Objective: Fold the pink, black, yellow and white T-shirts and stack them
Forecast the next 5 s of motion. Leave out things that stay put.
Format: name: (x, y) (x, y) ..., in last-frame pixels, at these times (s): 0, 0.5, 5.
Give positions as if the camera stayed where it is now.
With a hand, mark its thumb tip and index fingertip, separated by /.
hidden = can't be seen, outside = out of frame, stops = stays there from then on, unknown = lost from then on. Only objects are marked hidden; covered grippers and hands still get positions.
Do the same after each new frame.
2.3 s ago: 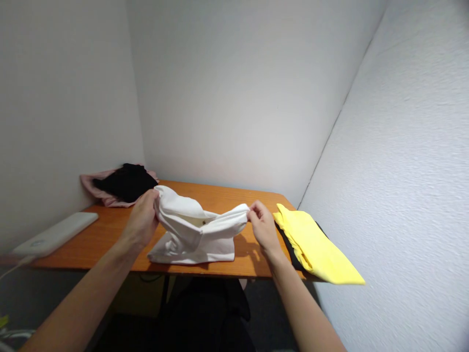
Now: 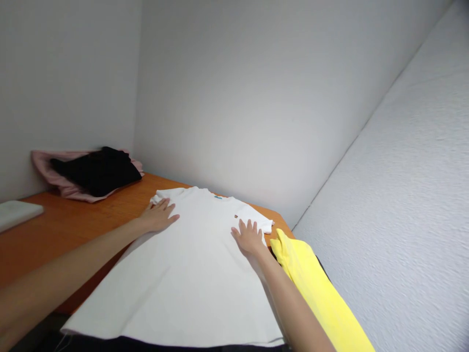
white T-shirt: (198, 264) (195, 262) (205, 237)
left hand: (179, 216)/(175, 206) (172, 213)/(174, 205) (159, 195)/(159, 194)
right hand: (234, 230)/(242, 223) (236, 234)/(245, 225) (155, 216)/(163, 201)

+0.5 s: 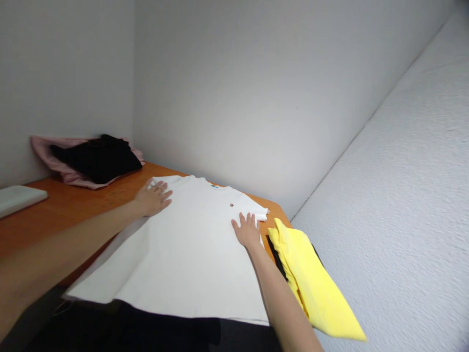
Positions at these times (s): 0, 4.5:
white T-shirt: (194, 246) (204, 225)
left hand: (172, 201)/(174, 193) (159, 183)/(158, 182)
right hand: (234, 222)/(243, 214) (155, 203)/(162, 189)

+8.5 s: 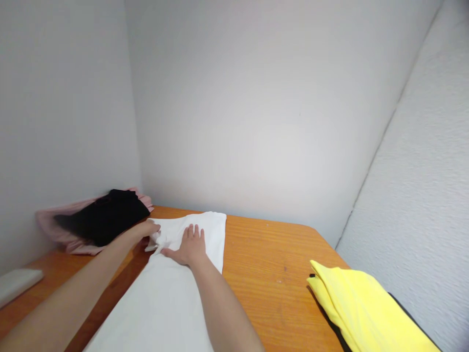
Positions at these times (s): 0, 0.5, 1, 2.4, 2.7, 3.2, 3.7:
white T-shirt: (169, 288) (170, 289) (176, 297) (170, 334) (153, 345) outside outside

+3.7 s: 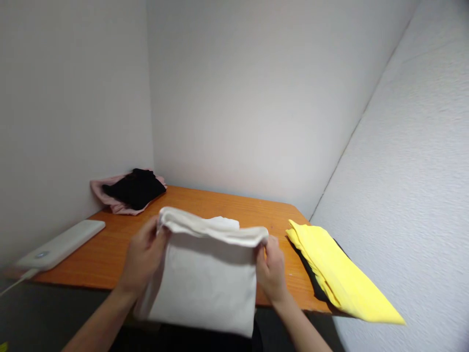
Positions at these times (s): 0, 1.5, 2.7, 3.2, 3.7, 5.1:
white T-shirt: (207, 274) (354, 245) (338, 263) stops
black printed T-shirt: (136, 189) (136, 189) (140, 185) (168, 193) (202, 234) (250, 342)
left hand: (167, 231)/(174, 220) (338, 253)/(319, 221) (146, 205)/(149, 199) (166, 192)/(169, 190) (216, 259)/(216, 243) (133, 193)/(132, 168)
right hand: (258, 244)/(248, 246) (379, 257)/(371, 239) unknown

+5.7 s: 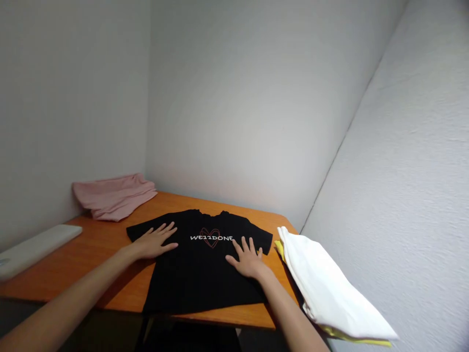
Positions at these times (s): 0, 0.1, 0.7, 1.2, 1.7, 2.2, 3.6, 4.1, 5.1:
black printed T-shirt: (203, 259) (202, 260) (199, 262) (189, 271) (163, 280) (170, 277) (189, 257) (183, 277) (190, 274)
left hand: (180, 243)/(180, 228) (174, 243)/(177, 226) (268, 350)/(262, 317) (217, 282)/(223, 278) (118, 305)/(119, 307) (132, 297)/(129, 314) (195, 229)/(195, 229) (170, 246)/(181, 232) (172, 263)/(157, 271)
right hand: (226, 256)/(234, 242) (225, 260)/(233, 243) (249, 228)/(251, 230) (245, 211)/(247, 212) (175, 215)/(181, 209) (164, 207)/(164, 214) (138, 299)/(166, 260) outside/(184, 297) (212, 270)/(227, 273)

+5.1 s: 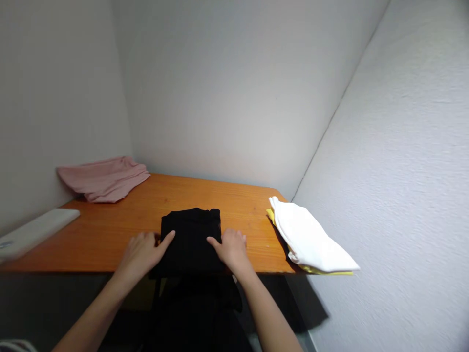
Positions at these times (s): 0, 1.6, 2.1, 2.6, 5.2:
black printed T-shirt: (191, 241) (296, 223) (296, 223) (296, 223) hidden
pink T-shirt: (105, 180) (108, 177) (139, 196) hidden (188, 209)
left hand: (173, 233)/(160, 241) (147, 198)/(142, 194) (162, 213)/(160, 218) unknown
right hand: (210, 236)/(224, 237) (313, 224)/(305, 212) (293, 226)/(288, 209) (270, 235)/(270, 232) (398, 79)/(393, 103)

